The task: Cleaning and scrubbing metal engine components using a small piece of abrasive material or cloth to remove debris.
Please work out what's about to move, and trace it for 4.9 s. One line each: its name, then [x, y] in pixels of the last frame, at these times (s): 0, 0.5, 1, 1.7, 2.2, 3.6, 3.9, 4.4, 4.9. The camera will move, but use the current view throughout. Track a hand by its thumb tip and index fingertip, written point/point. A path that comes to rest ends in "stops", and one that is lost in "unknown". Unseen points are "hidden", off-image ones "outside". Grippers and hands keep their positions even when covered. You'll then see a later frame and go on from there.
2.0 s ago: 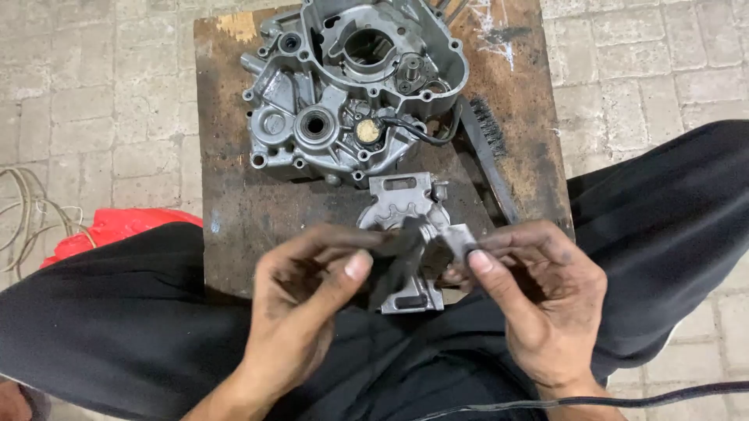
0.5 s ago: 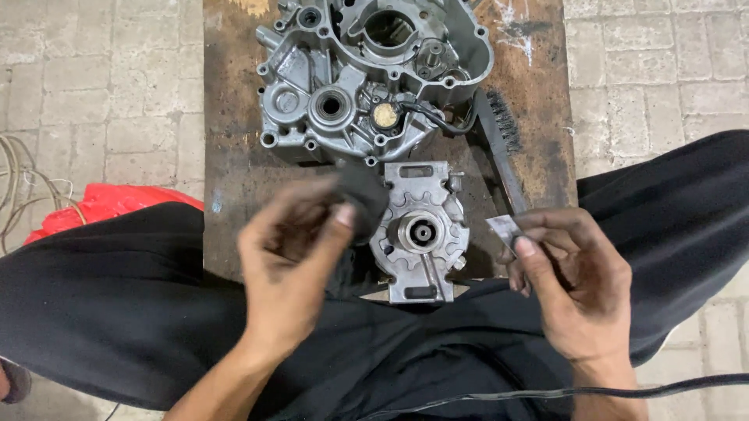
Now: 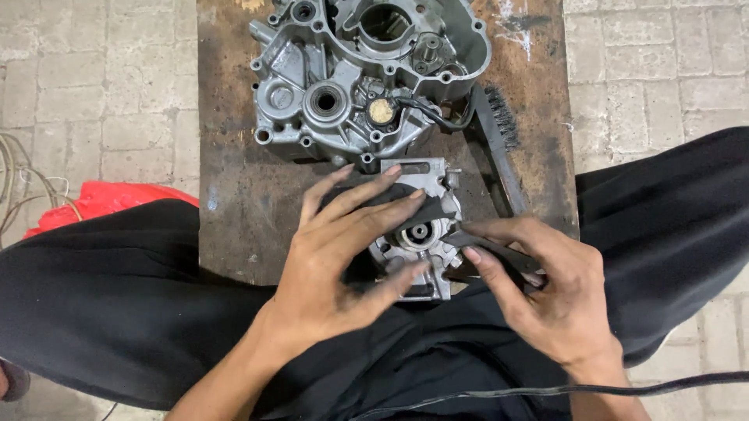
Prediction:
black cloth rag: [392, 210] [392, 210] [388, 211] [390, 212] [376, 202] [326, 236] [380, 249] [373, 252] [315, 214]
flat metal scraper blade: [489, 249] [475, 263] [474, 260] [467, 267] [474, 258] [491, 272] [494, 267] [489, 268] [497, 261]
left hand: [422, 273]/[421, 204] [412, 267]/[418, 207] [412, 267]/[418, 207] [411, 267]/[417, 208] [404, 260]/[401, 188] [325, 240]/[310, 217] [397, 277]/[397, 263] [392, 291]/[391, 277] [290, 202]/[291, 202]
right hand: [471, 259]/[474, 229] [470, 266]/[470, 260] [469, 262]/[469, 263] [466, 273]/[459, 260] [470, 259]/[474, 265] [499, 287]/[514, 278] [503, 282]/[519, 274] [495, 282]/[509, 269] [495, 268]/[503, 238]

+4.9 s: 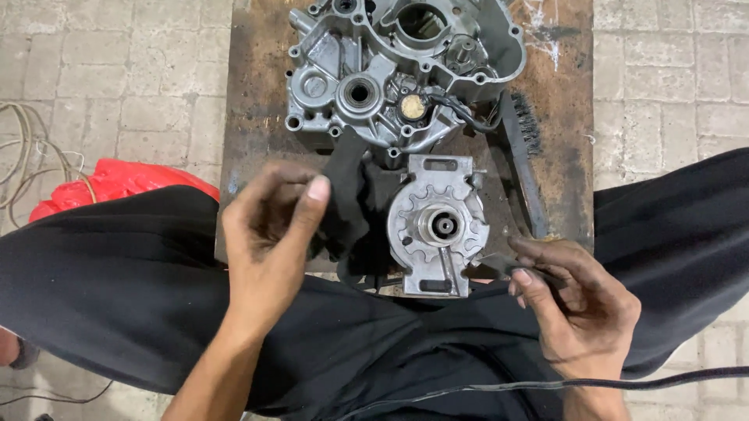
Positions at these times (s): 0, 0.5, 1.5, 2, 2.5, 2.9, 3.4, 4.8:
cylindrical metal compressor housing: [438, 227] [438, 227] [438, 227] [442, 228] [429, 229] [421, 244] [414, 244] [412, 207]
black cloth rag: [351, 205] [383, 221] [345, 203] [323, 168] stops
flat metal scraper blade: [515, 268] [513, 262] [535, 231] [504, 179] [491, 187] [497, 216] [498, 223] [494, 195]
left hand: [322, 192]/[323, 192] [386, 259]/[381, 241] [310, 200]/[282, 188] [476, 284]/[404, 180] [453, 298]/[389, 170] [426, 314]/[370, 229] [401, 312]/[337, 268] [338, 243]/[344, 197]
right hand: [512, 275]/[523, 246] [523, 269]/[529, 261] [545, 248]/[553, 240] [504, 194]/[499, 164] [493, 212]/[486, 187] [496, 241]/[491, 218] [491, 258]/[491, 232] [484, 214]/[469, 176]

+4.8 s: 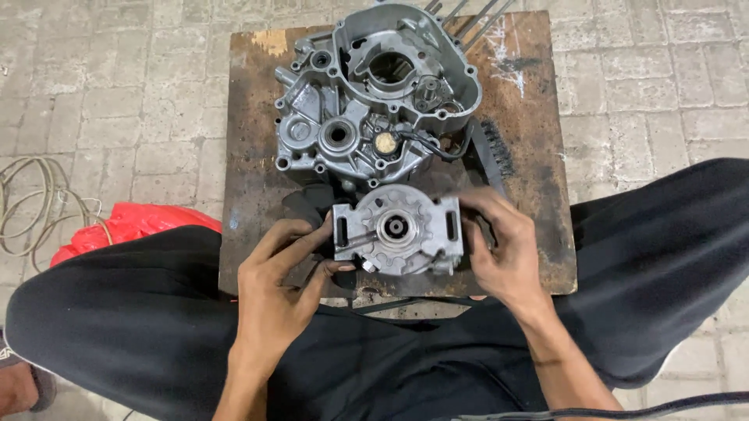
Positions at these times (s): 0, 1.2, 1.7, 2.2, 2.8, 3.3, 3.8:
cylindrical metal compressor housing: [397, 230] [397, 243] [397, 244] [390, 242] [385, 241] stops
flat metal scraper blade: [474, 213] [491, 247] [489, 252] [488, 255] [493, 248] stops
left hand: [329, 270]/[331, 227] [403, 298]/[333, 206] [403, 298]/[335, 206] [401, 295]/[336, 205] stops
right hand: [467, 232]/[448, 197] [491, 255]/[479, 231] [488, 259]/[479, 241] [486, 261]/[478, 241] [492, 252]/[484, 229] stops

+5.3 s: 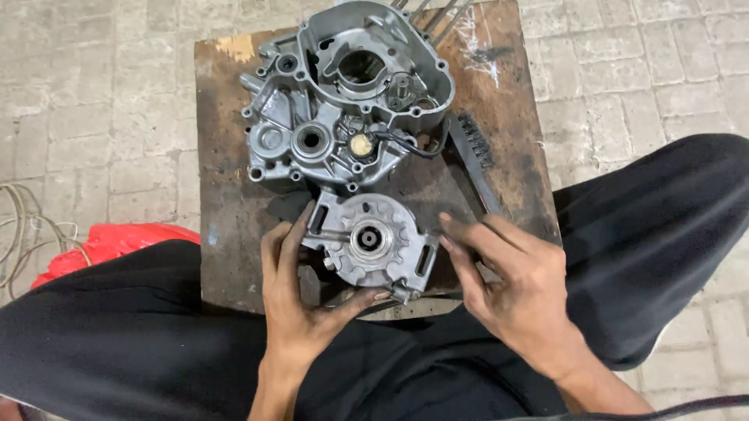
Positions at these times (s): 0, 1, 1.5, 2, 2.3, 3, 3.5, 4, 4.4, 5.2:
cylindrical metal compressor housing: [370, 242] [371, 242] [370, 242] [371, 242] [371, 242] [369, 245] [390, 240] [390, 244] [381, 259] [332, 264]
flat metal scraper blade: [456, 240] [441, 253] [445, 243] [440, 281] [440, 282] [480, 239] [497, 243] [483, 245] [466, 247] [446, 249]
left hand: [380, 297]/[312, 214] [382, 296]/[312, 213] [383, 297]/[313, 212] [384, 296]/[313, 213] [384, 296]/[313, 212] [383, 299]/[307, 214] [405, 252]/[360, 181] [389, 234]/[360, 193] [358, 252]/[332, 211] [251, 258]/[252, 223]
right hand: [452, 242]/[445, 224] [458, 270]/[433, 239] [455, 250]/[436, 222] [452, 294]/[427, 262] [454, 295]/[425, 263] [481, 261]/[488, 244] [484, 266]/[483, 238] [470, 253]/[472, 248] [467, 260]/[464, 247] [448, 252]/[435, 256]

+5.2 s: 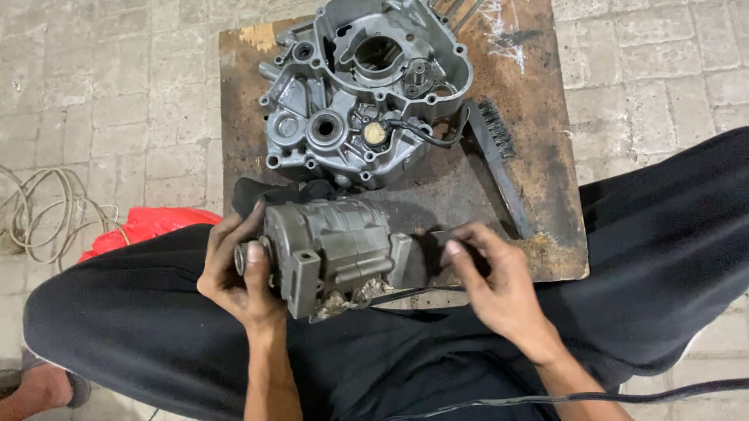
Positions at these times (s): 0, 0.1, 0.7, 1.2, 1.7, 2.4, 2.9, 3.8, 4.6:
cylindrical metal compressor housing: [335, 251] [331, 250] [348, 249] [374, 246] [391, 243] [386, 235] stops
black cloth rag: [269, 195] [269, 195] [269, 195] [269, 195] [292, 216] [311, 229] [298, 225] [311, 219] [301, 258]
flat metal scraper blade: [451, 242] [434, 249] [425, 240] [463, 236] [468, 227] [468, 222] [488, 200] [498, 233] [492, 239]
left hand: [255, 241]/[260, 209] [250, 243]/[256, 210] [265, 242]/[278, 221] [290, 234]/[306, 217] [211, 223]/[230, 218] [315, 247]/[332, 213] [322, 273]/[330, 241] [328, 305]/[335, 272] [338, 309]/[329, 296]
right hand: [453, 245]/[440, 248] [417, 255]/[419, 253] [398, 258]/[423, 256] [427, 251]/[447, 247] [444, 241]/[461, 239] [438, 233]/[463, 238] [486, 216]/[478, 208] [506, 244]/[501, 250] [494, 251]/[492, 250]

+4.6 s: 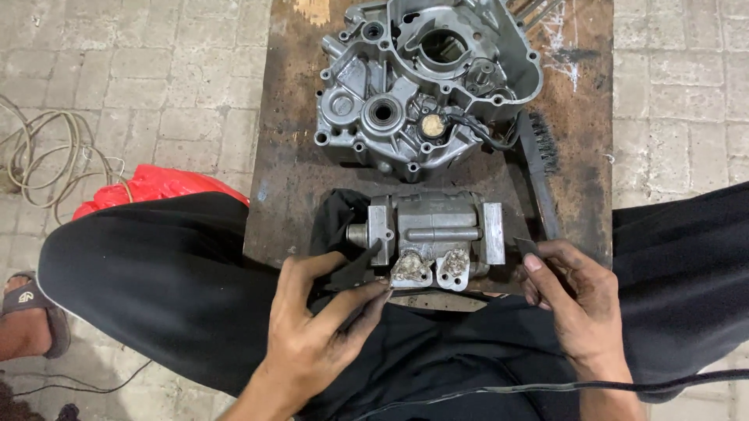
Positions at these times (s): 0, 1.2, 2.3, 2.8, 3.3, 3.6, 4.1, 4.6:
cylindrical metal compressor housing: [435, 232] [437, 234] [431, 232] [430, 233] [427, 243] stops
black cloth rag: [339, 240] [338, 226] [335, 213] stops
flat metal scraper blade: [529, 251] [537, 272] [495, 272] [489, 278] [491, 281] [495, 280] [493, 284] [491, 273]
left hand: [378, 297]/[376, 282] [356, 272]/[359, 223] [345, 257]/[350, 221] [348, 256]/[349, 224] [354, 283]/[345, 253] [357, 293]/[344, 268] stops
right hand: [530, 263]/[526, 263] [536, 280]/[538, 276] [509, 280]/[503, 265] [505, 291]/[499, 276] [492, 290]/[498, 292] [496, 292]/[497, 297] [491, 295]/[492, 301] [492, 285]/[497, 288]

